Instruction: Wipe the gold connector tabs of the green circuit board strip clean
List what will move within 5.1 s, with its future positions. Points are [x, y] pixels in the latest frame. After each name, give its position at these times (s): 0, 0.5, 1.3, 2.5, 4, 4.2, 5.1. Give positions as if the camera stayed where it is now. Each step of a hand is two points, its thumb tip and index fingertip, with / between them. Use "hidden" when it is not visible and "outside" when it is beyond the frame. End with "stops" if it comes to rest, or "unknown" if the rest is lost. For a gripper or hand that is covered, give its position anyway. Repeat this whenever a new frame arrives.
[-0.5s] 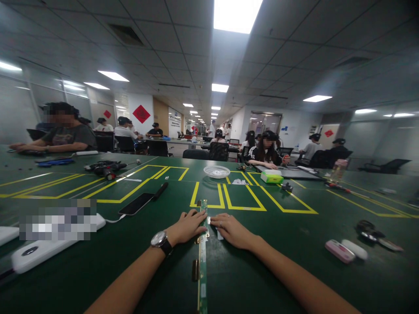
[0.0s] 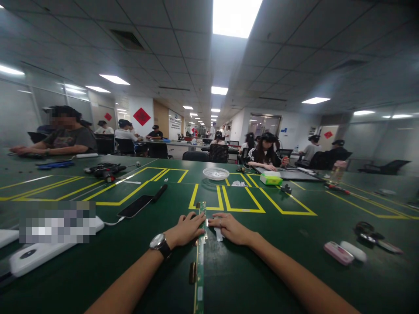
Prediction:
green circuit board strip: [200, 255] [200, 249] [236, 208] [236, 207] [199, 255] stops
white flat ribbon cable: [219, 234] [219, 236] [255, 223] [258, 226] [239, 220] [238, 233] [217, 242]
left hand: [204, 231]/[209, 218] [204, 222]/[206, 203] [207, 228]/[211, 212] [208, 226]/[212, 211] [204, 238]/[208, 220] stops
right hand: [223, 229]/[206, 225] [218, 230]/[203, 225] [254, 210]/[249, 208] [253, 210]/[247, 209] [239, 216]/[235, 219] [230, 222]/[227, 222] [212, 230]/[210, 231]

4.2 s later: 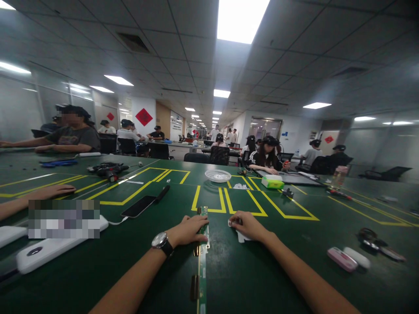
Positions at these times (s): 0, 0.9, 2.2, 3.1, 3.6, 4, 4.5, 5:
green circuit board strip: [202, 258] [204, 258] [204, 252] [240, 213] [240, 213] [237, 214] [203, 252] [202, 254]
white flat ribbon cable: [241, 235] [221, 244] [224, 244] [262, 227] [264, 229] [264, 229] [264, 229] [253, 226]
left hand: [207, 239]/[211, 222] [208, 239]/[212, 223] [209, 222]/[211, 202] [212, 224]/[217, 211] [213, 228]/[218, 214] [212, 222]/[217, 211] [209, 239]/[213, 221] [208, 234]/[208, 218]
right hand: [233, 224]/[230, 224] [215, 232]/[213, 233] [218, 232]/[205, 230] [260, 213]/[254, 208] [260, 215]/[253, 207] [257, 213]/[250, 212] [224, 236]/[210, 230] [249, 217]/[245, 220]

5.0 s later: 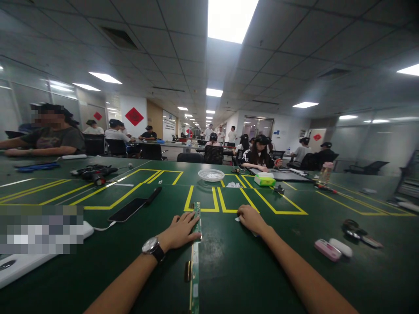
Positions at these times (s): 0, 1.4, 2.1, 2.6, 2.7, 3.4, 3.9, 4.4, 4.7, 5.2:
green circuit board strip: [195, 255] [197, 258] [194, 260] [192, 262] [191, 262] [193, 256] [196, 254] [226, 213] [228, 212] [229, 211]
white flat ribbon cable: [245, 224] [214, 241] [215, 241] [216, 240] [215, 240] [217, 241] [217, 243] [244, 226] [247, 227] [248, 227]
right hand: [241, 216]/[238, 218] [212, 230]/[207, 227] [213, 231]/[206, 228] [214, 230]/[204, 229] [214, 230]/[204, 229] [214, 232]/[202, 231] [215, 234]/[202, 231] [242, 215]/[237, 214] [244, 212]/[242, 211] [245, 213]/[240, 211]

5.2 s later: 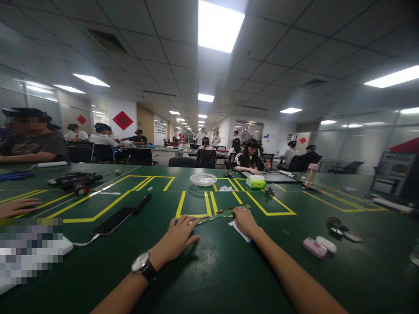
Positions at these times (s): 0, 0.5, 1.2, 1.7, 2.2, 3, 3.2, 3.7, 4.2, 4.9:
green circuit board strip: [221, 215] [220, 214] [190, 260] [188, 265] [189, 267] [189, 268] [188, 269] [187, 267] [187, 260] [221, 214]
white flat ribbon cable: [239, 229] [239, 229] [239, 229] [220, 229] [205, 246] [204, 247] [205, 247] [206, 244] [207, 245] [232, 231]
left hand: [200, 236]/[202, 221] [199, 237]/[203, 222] [193, 246]/[197, 226] [193, 245]/[195, 225] [192, 245]/[195, 226] [192, 246]/[195, 226] [192, 246]/[195, 227] [192, 246]/[197, 226] [192, 244]/[195, 220] [195, 238]/[199, 220]
right hand: [236, 216]/[232, 214] [236, 217]/[229, 213] [207, 238]/[197, 234] [222, 224]/[219, 226] [205, 236]/[200, 232] [205, 240]/[198, 237] [207, 238]/[196, 237] [210, 236]/[193, 236] [207, 238]/[192, 236] [234, 217]/[227, 215]

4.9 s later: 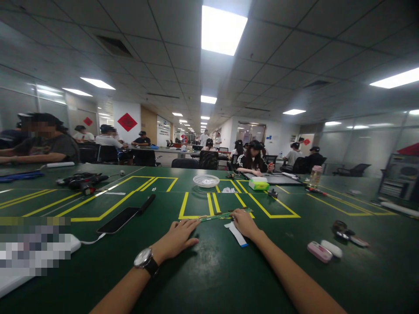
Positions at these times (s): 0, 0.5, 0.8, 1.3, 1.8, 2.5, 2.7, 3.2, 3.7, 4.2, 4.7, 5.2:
green circuit board strip: [224, 215] [223, 216] [223, 215] [223, 214] [196, 259] [190, 266] [190, 266] [191, 267] [191, 267] [190, 266] [190, 265] [219, 221]
white flat ribbon cable: [236, 234] [236, 234] [236, 234] [236, 234] [236, 234] [225, 238] [209, 242] [209, 248] [208, 249] [209, 249] [210, 251] [237, 227]
left hand: [198, 239]/[202, 222] [198, 240]/[202, 223] [198, 242]/[202, 224] [199, 240]/[204, 224] [197, 240]/[202, 224] [193, 244]/[195, 226] stops
right hand: [236, 218]/[230, 217] [233, 218]/[230, 217] [232, 219]/[229, 217] [234, 222]/[228, 214] [216, 242]/[202, 238] [222, 229]/[222, 229] [212, 239]/[204, 237] [207, 242]/[201, 238] [207, 244]/[198, 241] [208, 241]/[194, 239] [206, 243]/[193, 239] [238, 219]/[232, 218]

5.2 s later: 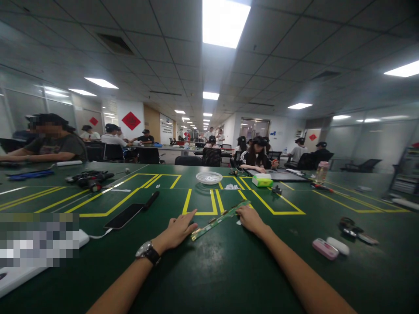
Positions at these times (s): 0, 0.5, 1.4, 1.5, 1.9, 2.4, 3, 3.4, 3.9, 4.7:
green circuit board strip: [223, 218] [237, 210] [231, 212] [228, 216] [195, 259] [196, 260] [196, 263] stops
white flat ribbon cable: [240, 223] [253, 224] [258, 230] [258, 230] [258, 230] [248, 222] [212, 240] [213, 247] stops
left hand: [197, 224]/[198, 210] [199, 232]/[202, 219] [197, 226]/[200, 213] [197, 223]/[199, 211] [200, 236]/[205, 222] [200, 239]/[202, 223] stops
right hand: [241, 216]/[235, 215] [254, 212]/[251, 211] [251, 216]/[243, 211] [247, 217]/[240, 214] [215, 245]/[201, 242] [245, 216]/[245, 216] [214, 235]/[207, 231] [211, 238]/[205, 236] stops

